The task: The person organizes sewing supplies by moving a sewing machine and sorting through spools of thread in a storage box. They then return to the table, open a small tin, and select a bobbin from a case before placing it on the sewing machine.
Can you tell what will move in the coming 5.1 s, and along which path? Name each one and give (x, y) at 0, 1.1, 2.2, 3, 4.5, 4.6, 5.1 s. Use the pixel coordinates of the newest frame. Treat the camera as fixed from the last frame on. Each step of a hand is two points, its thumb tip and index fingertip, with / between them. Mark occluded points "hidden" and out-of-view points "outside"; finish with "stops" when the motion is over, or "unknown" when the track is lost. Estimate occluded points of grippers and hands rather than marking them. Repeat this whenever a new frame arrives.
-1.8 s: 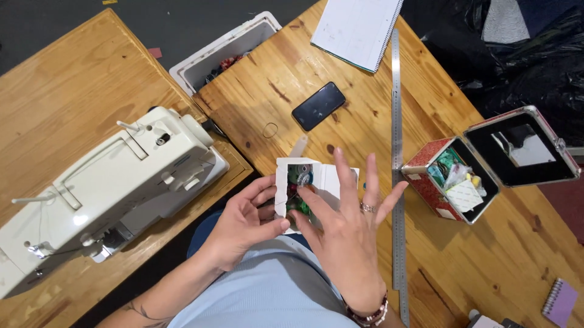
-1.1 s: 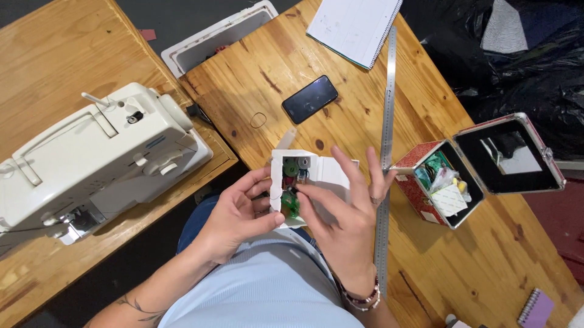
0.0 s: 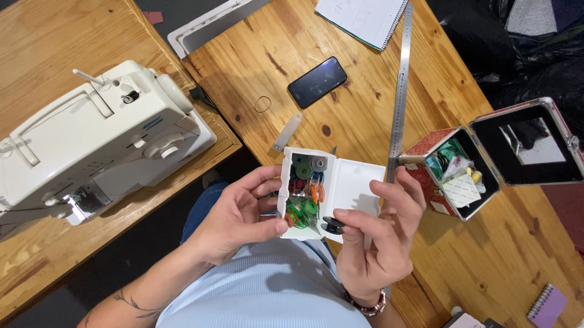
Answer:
small white bobbin box: (321, 195) (318, 196) (327, 201) (327, 200) (329, 205) (330, 204) (334, 206)
black bobbin: (333, 225) (300, 199) hidden hidden hidden hidden hidden
left hand: (285, 227)/(291, 173) (291, 224)/(295, 174) (297, 232)/(303, 179) (300, 231)/(305, 178) (308, 229)/(316, 184) (309, 229)/(317, 184) (301, 223)/(313, 184)
right hand: (354, 225)/(340, 214) (325, 237)/(315, 233) (358, 221)/(331, 203) (346, 220)/(320, 212) (335, 204)/(331, 200) (337, 204)/(334, 199) (385, 201)/(369, 196)

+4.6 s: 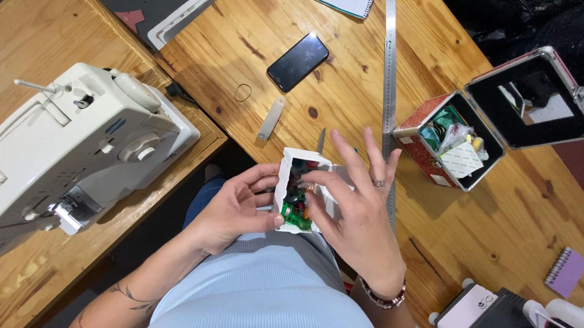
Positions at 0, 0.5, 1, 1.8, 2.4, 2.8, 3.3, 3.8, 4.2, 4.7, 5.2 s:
small white bobbin box: (305, 191) (310, 193) (308, 193) (246, 126) (228, 129) (264, 139) (268, 140) (287, 148) (295, 151) (295, 155) (344, 129)
blue bobbin: (355, 150) (355, 150) (355, 150) (317, 126) (303, 117) (301, 111) stops
blue bobbin: hidden hidden hidden (309, 175) (309, 175) (309, 175) (297, 162) (282, 144) (287, 137) hidden hidden
left hand: (283, 220)/(292, 171) (274, 214)/(289, 171) (273, 220)/(283, 168) (226, 161)/(225, 133) (214, 166)/(205, 136) (248, 168)/(241, 142) (254, 166)/(245, 139) (278, 172)/(268, 142) (276, 175)/(269, 142) (294, 178)/(283, 139) (286, 173)/(282, 150)
right hand: (310, 191)/(305, 185) (353, 183)/(339, 179) (358, 181)/(346, 182) (355, 151)/(364, 141) (298, 121)/(298, 112) (300, 134)/(291, 128) (308, 178)/(307, 169) (287, 149)/(289, 138) (331, 132)/(322, 115) (282, 150)/(289, 135) (342, 117)/(350, 120)

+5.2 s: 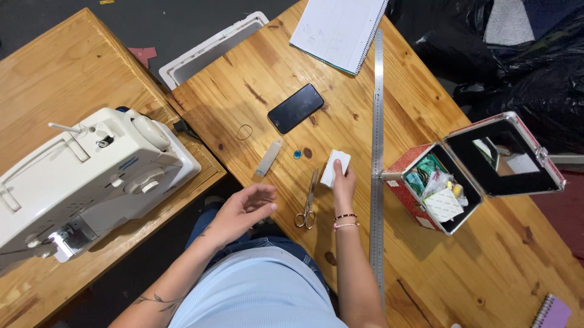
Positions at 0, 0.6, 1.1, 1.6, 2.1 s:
blue bobbin: (297, 154) (271, 135) outside outside outside
left hand: (279, 210)/(276, 188) (260, 225)/(261, 205) (224, 239)/(227, 218) (221, 251)/(224, 225) (221, 261)/(223, 234)
right hand: (333, 158)/(341, 161) (276, 138)/(277, 133) (95, 149)/(81, 141) (92, 159)/(86, 149) (85, 150)/(97, 128)

